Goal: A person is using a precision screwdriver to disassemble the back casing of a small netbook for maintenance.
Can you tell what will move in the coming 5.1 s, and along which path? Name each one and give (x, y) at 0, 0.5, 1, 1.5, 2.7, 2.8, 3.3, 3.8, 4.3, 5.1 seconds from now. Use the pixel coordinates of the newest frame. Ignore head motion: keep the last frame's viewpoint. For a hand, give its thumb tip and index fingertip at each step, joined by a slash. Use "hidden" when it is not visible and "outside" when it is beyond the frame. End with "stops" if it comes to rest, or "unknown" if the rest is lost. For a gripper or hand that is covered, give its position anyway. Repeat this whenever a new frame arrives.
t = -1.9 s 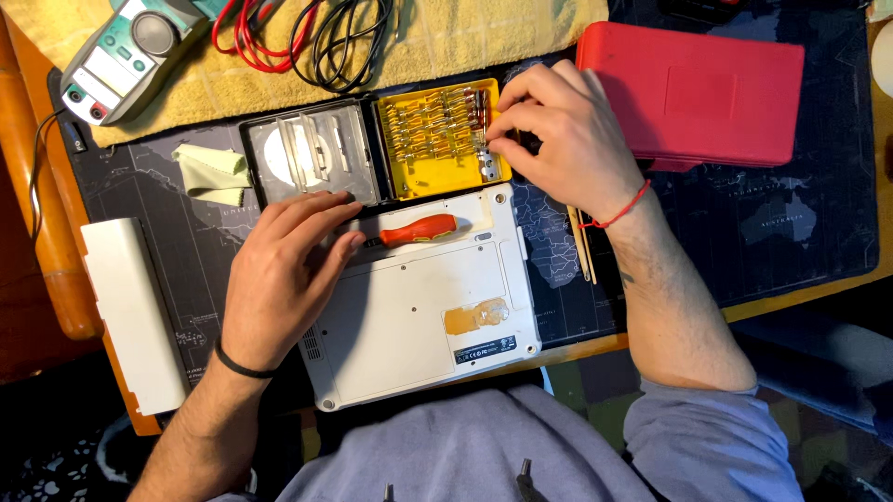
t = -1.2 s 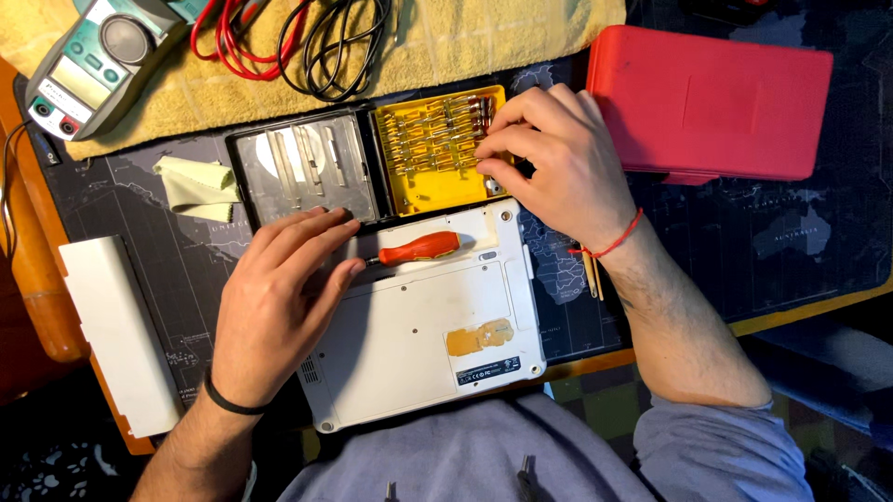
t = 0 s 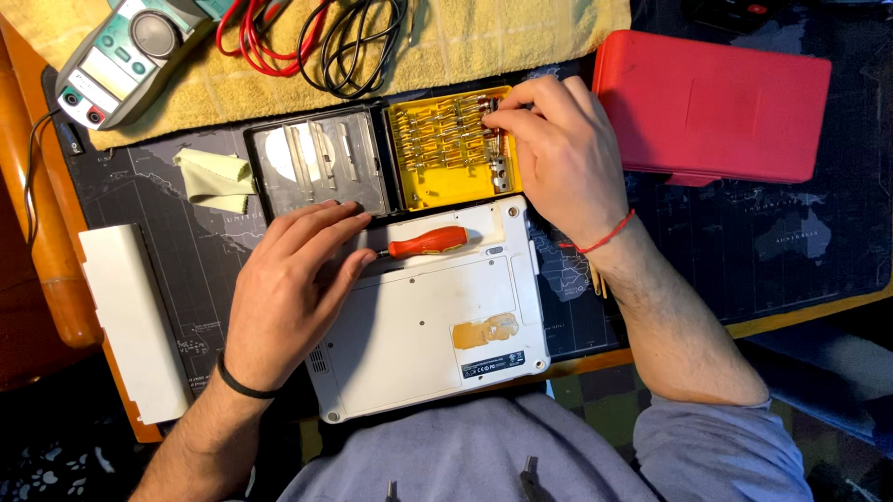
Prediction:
small metal screwdriver bit: hidden hidden hidden hidden (401, 262) (402, 264) (403, 267) (403, 268) (390, 259) (353, 241)
left hand: (369, 254)/(367, 217) (369, 254)/(368, 219) (369, 255)/(368, 220) (369, 255)/(368, 220) (388, 266)/(397, 269) (391, 269)/(403, 272) (391, 273)/(409, 279) (392, 274)/(413, 283) (395, 270)/(382, 228) (341, 242)/(334, 233)
right hand: (515, 115)/(488, 115) (512, 112)/(491, 115) (474, 112)/(479, 119) (497, 110)/(493, 123) (407, 252)/(409, 249) (410, 254)/(412, 251) (409, 266)/(405, 258) (404, 269)/(403, 260) (395, 261)/(397, 255) (417, 241)/(408, 222)

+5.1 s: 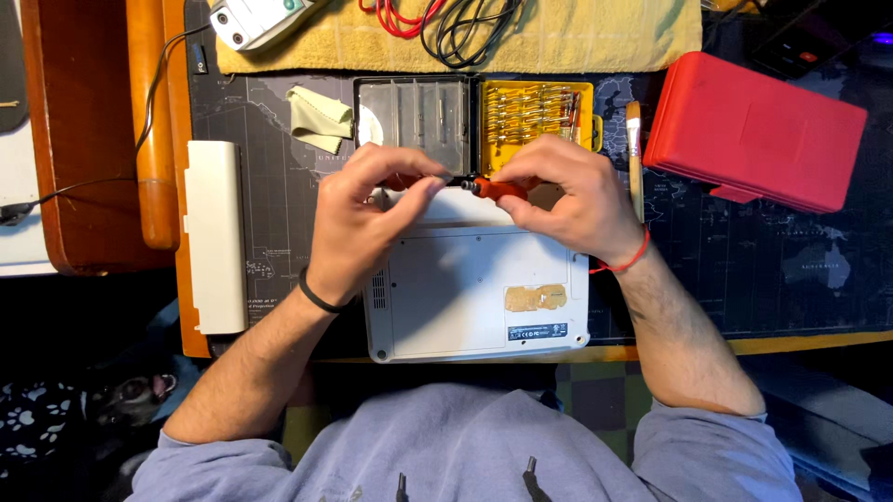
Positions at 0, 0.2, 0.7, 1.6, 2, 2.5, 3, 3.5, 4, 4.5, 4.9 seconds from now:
red and yellow precision screwdriver: (498, 188) (498, 189) (503, 189) (492, 164) (439, 150) (433, 153) (432, 157) (420, 168) (406, 175) stops
small metal screwdriver bit: (451, 180) (453, 186) (458, 188) (421, 166) (400, 184) (412, 188) (409, 190) (407, 190) hidden hidden hidden
left hand: (440, 180)/(437, 169) (451, 189)/(449, 178) (452, 192)/(453, 186) (378, 205)/(378, 175) (380, 226)/(369, 184) stops
right hand: (496, 198)/(492, 179) (492, 198)/(491, 173) (494, 192)/(498, 175) (490, 174)/(487, 129) (433, 167)/(442, 125) (431, 171)/(433, 121) (431, 174)/(431, 128) (424, 185)/(417, 134) (413, 179)/(399, 157) (412, 197)/(402, 167) (420, 180)/(406, 153)

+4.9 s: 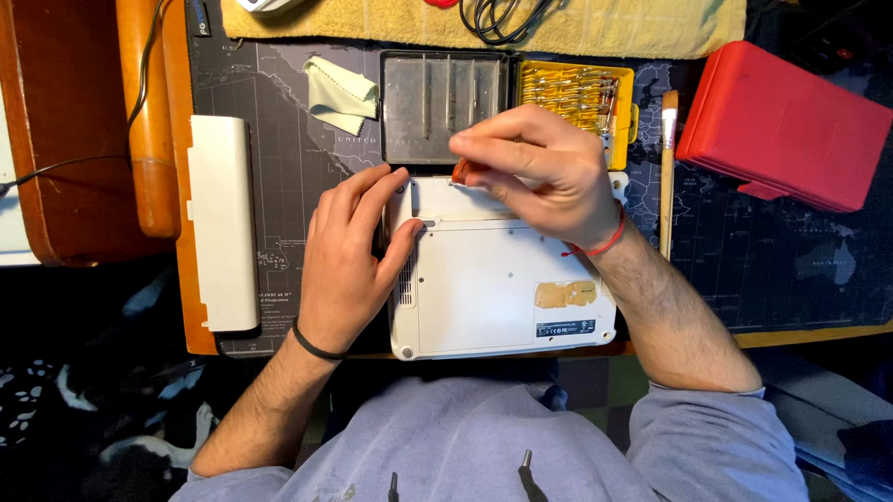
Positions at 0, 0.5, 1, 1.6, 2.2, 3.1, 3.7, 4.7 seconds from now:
red and yellow precision screwdriver: (463, 170) (462, 171) (465, 175) (514, 135) (535, 178) (539, 203) (540, 197) (538, 193)
small metal screwdriver bit: hidden hidden hidden (468, 157) (471, 197) hidden hidden hidden
left hand: (414, 220)/(402, 173) (415, 220)/(403, 173) (415, 220)/(403, 173) (415, 219)/(403, 174) (476, 209)/(475, 201) (479, 53)/(476, 62) (437, 83)/(443, 63) (436, 179)/(448, 159)
right hand: (466, 172)/(459, 143) (464, 173)/(448, 145) (461, 178)/(452, 156) (529, 144)/(523, 103) (565, 180)/(571, 153) (554, 208)/(571, 190) (550, 211)/(569, 201) (604, 110)/(609, 114)

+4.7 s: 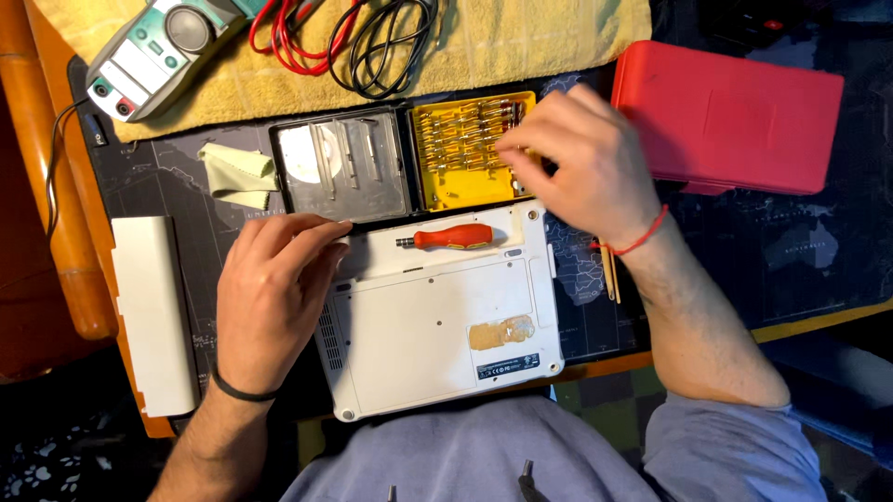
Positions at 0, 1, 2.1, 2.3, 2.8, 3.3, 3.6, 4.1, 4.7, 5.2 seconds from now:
red and yellow precision screwdriver: (451, 237) (451, 237) (438, 240) (444, 225) (433, 247) (439, 247) (449, 209) (363, 207) (357, 216) (357, 212)
small metal screwdriver bit: hidden hidden (388, 257) (387, 260) (375, 258) (375, 261) (367, 239) (340, 252) (336, 258) (334, 257)
left hand: (338, 246)/(347, 225) (364, 251)/(363, 223) (390, 268)/(385, 247) (387, 266)/(380, 246) (370, 264)/(362, 254) (370, 265)/(367, 257) (323, 250)/(314, 225) (323, 281)/(305, 245) stops
right hand: (499, 145)/(504, 149) (457, 157)/(465, 162) (434, 258)/(436, 243) (438, 243)/(439, 222) (424, 262)/(411, 247) (424, 260)/(410, 247) (438, 229)/(431, 182) (346, 238)/(338, 183) (341, 247)/(333, 198) (344, 238)/(329, 192)

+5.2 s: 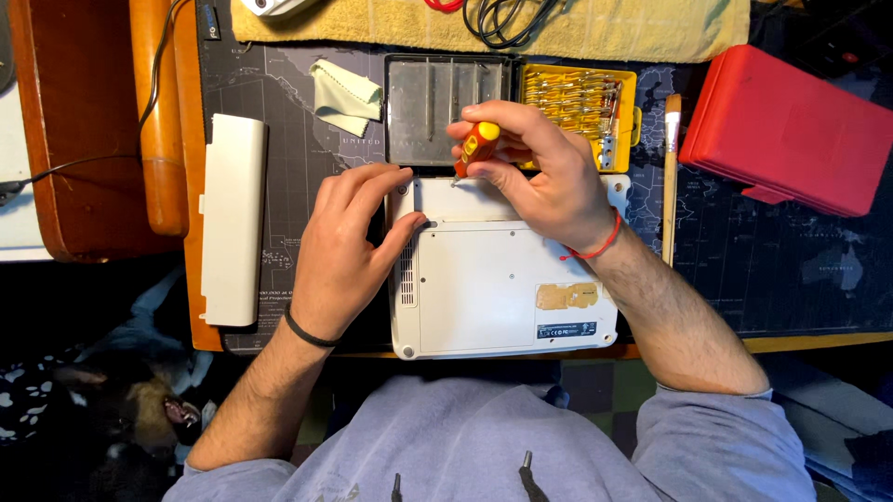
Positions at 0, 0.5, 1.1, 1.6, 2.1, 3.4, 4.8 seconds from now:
red and yellow precision screwdriver: (474, 148) (475, 149) (466, 168) (459, 174) (467, 170) (463, 180) (462, 181)
right hand: (468, 166)/(471, 115) (462, 172)/(474, 115) (442, 198)/(475, 144) (456, 177)/(438, 146) (462, 178)/(453, 140) (465, 176)/(444, 167) (456, 208)/(447, 165)

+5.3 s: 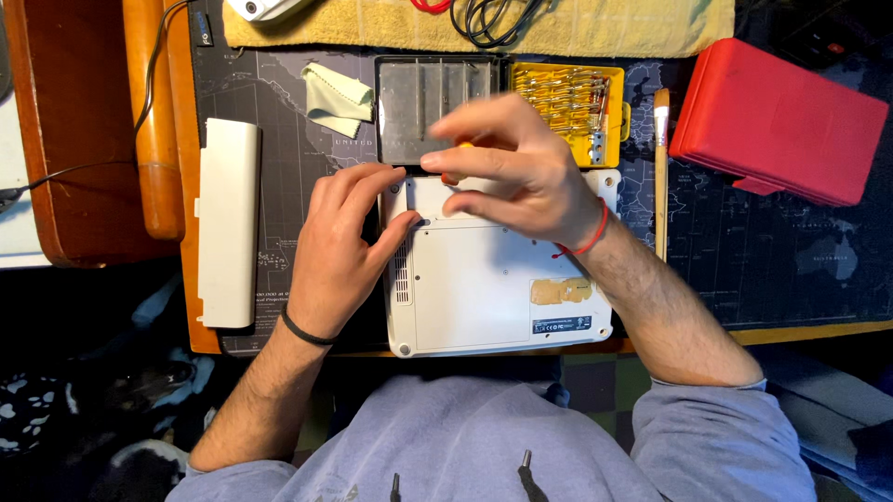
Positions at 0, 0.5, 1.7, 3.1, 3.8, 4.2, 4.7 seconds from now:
red and yellow precision screwdriver: (453, 170) (453, 175) (455, 172) (456, 169) (469, 156) (538, 99) (567, 127)
small metal screwdriver bit: hidden hidden hidden hidden (450, 179) (479, 144) (492, 167)
left hand: (414, 214)/(402, 174) (414, 213)/(402, 173) (415, 211)/(400, 169) (415, 209)/(400, 169) (415, 211)/(401, 169) (416, 203)/(408, 167) (484, 189)/(484, 162)
right hand: (448, 204)/(430, 160) (449, 187)/(441, 166) (446, 201)/(452, 171) (459, 172)/(437, 156) (460, 172)/(460, 161) (549, 90)/(571, 56) (589, 113)/(600, 90)

